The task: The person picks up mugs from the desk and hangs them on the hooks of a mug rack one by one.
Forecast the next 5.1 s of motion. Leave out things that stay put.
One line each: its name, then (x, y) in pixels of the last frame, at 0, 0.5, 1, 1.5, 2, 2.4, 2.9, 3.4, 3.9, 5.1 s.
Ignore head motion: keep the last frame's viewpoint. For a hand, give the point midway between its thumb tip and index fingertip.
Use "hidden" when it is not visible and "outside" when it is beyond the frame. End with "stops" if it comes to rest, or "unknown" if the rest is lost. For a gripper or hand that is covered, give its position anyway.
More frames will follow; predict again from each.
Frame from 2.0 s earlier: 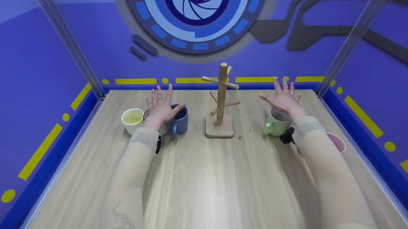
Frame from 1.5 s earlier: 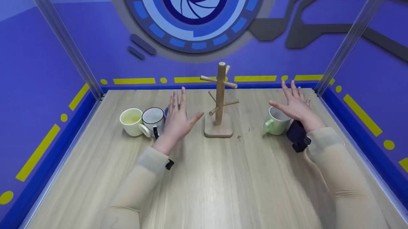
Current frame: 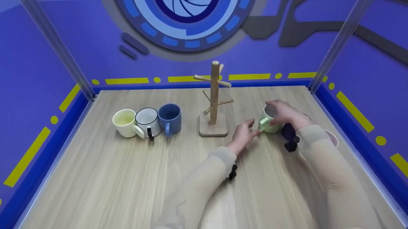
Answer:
light green ribbed mug: (270, 121) (271, 121) (267, 121) (259, 122) (253, 123) (244, 121) (229, 127) (218, 125) (215, 125) (215, 122)
left hand: (259, 126) (265, 131) (260, 128) (253, 123) (251, 118) (238, 124) (225, 131) (214, 128) (210, 130) (204, 125)
right hand: (269, 115) (268, 116) (267, 116) (264, 117) (259, 119) (253, 119) (240, 125) (230, 124) (227, 124) (231, 120)

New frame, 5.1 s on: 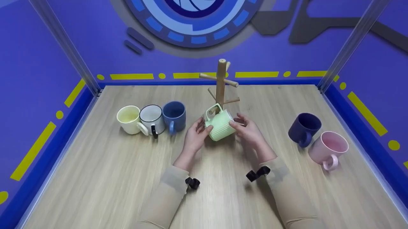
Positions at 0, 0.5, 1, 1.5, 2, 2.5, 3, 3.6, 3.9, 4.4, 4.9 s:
wooden mug rack: (220, 98) (220, 98) (222, 98) (226, 97) stops
left hand: (209, 124) (215, 112) (215, 110) (215, 106) (215, 101) (215, 97) (215, 96) (215, 95) (215, 96) (218, 103) (245, 117)
right hand: (236, 119) (240, 98) (237, 101) (239, 106) (237, 113) (228, 117) (226, 117) (228, 118) (237, 118) (256, 117) (283, 112)

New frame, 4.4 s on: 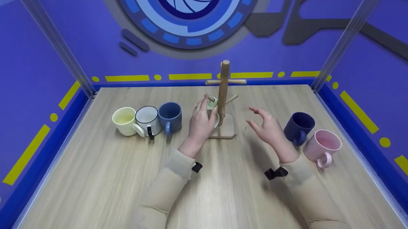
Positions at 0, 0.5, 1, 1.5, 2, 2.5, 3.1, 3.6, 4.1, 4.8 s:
dark navy mug: (299, 127) (299, 127) (299, 127) (299, 127) (297, 127) (297, 129) (295, 132) (284, 130) (270, 129) (247, 130)
left hand: (214, 104) (240, 117) (264, 131) (286, 140) (294, 143) (293, 142) (286, 140) (277, 131) (267, 122) (242, 118)
right hand: (251, 116) (278, 112) (300, 105) (310, 108) (300, 119) (298, 123) (297, 124) (282, 122) (276, 127) (258, 125)

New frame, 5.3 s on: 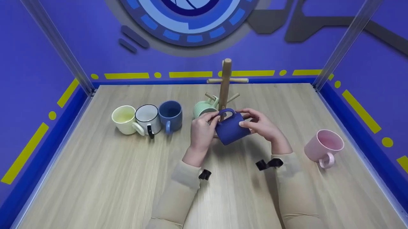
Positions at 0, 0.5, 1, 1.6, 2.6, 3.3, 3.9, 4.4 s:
dark navy mug: (232, 128) (230, 127) (230, 124) (229, 123) (211, 111) stops
left hand: (222, 116) (219, 116) (219, 117) (219, 117) (230, 114) (226, 115) (217, 112) (213, 106)
right hand: (240, 120) (237, 117) (237, 115) (236, 116) (239, 94) (240, 99) (241, 106) (238, 112)

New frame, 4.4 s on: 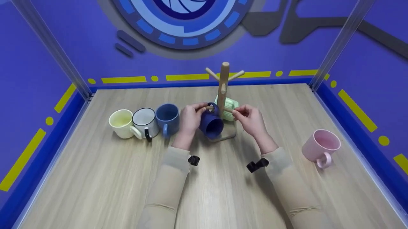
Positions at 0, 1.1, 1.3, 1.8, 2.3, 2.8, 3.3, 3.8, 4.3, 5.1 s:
left hand: (209, 108) (206, 96) (206, 96) (207, 96) (205, 97) (207, 102) (235, 112) (269, 128) (290, 141) (299, 154)
right hand: (235, 114) (220, 119) (219, 118) (219, 119) (223, 121) (241, 122) (270, 122) (296, 125) (320, 133) (321, 143)

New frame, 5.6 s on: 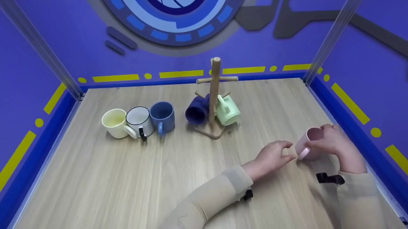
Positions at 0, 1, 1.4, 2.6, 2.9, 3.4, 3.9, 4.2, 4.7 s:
pink mug: (310, 145) (292, 148) (275, 146) (223, 128) (223, 126) (221, 125) (220, 125) stops
left hand: (294, 152) (285, 141) (272, 134) (215, 114) (212, 113) stops
right hand: (314, 138) (297, 140) (285, 140) (235, 123) (234, 122) (232, 121) stops

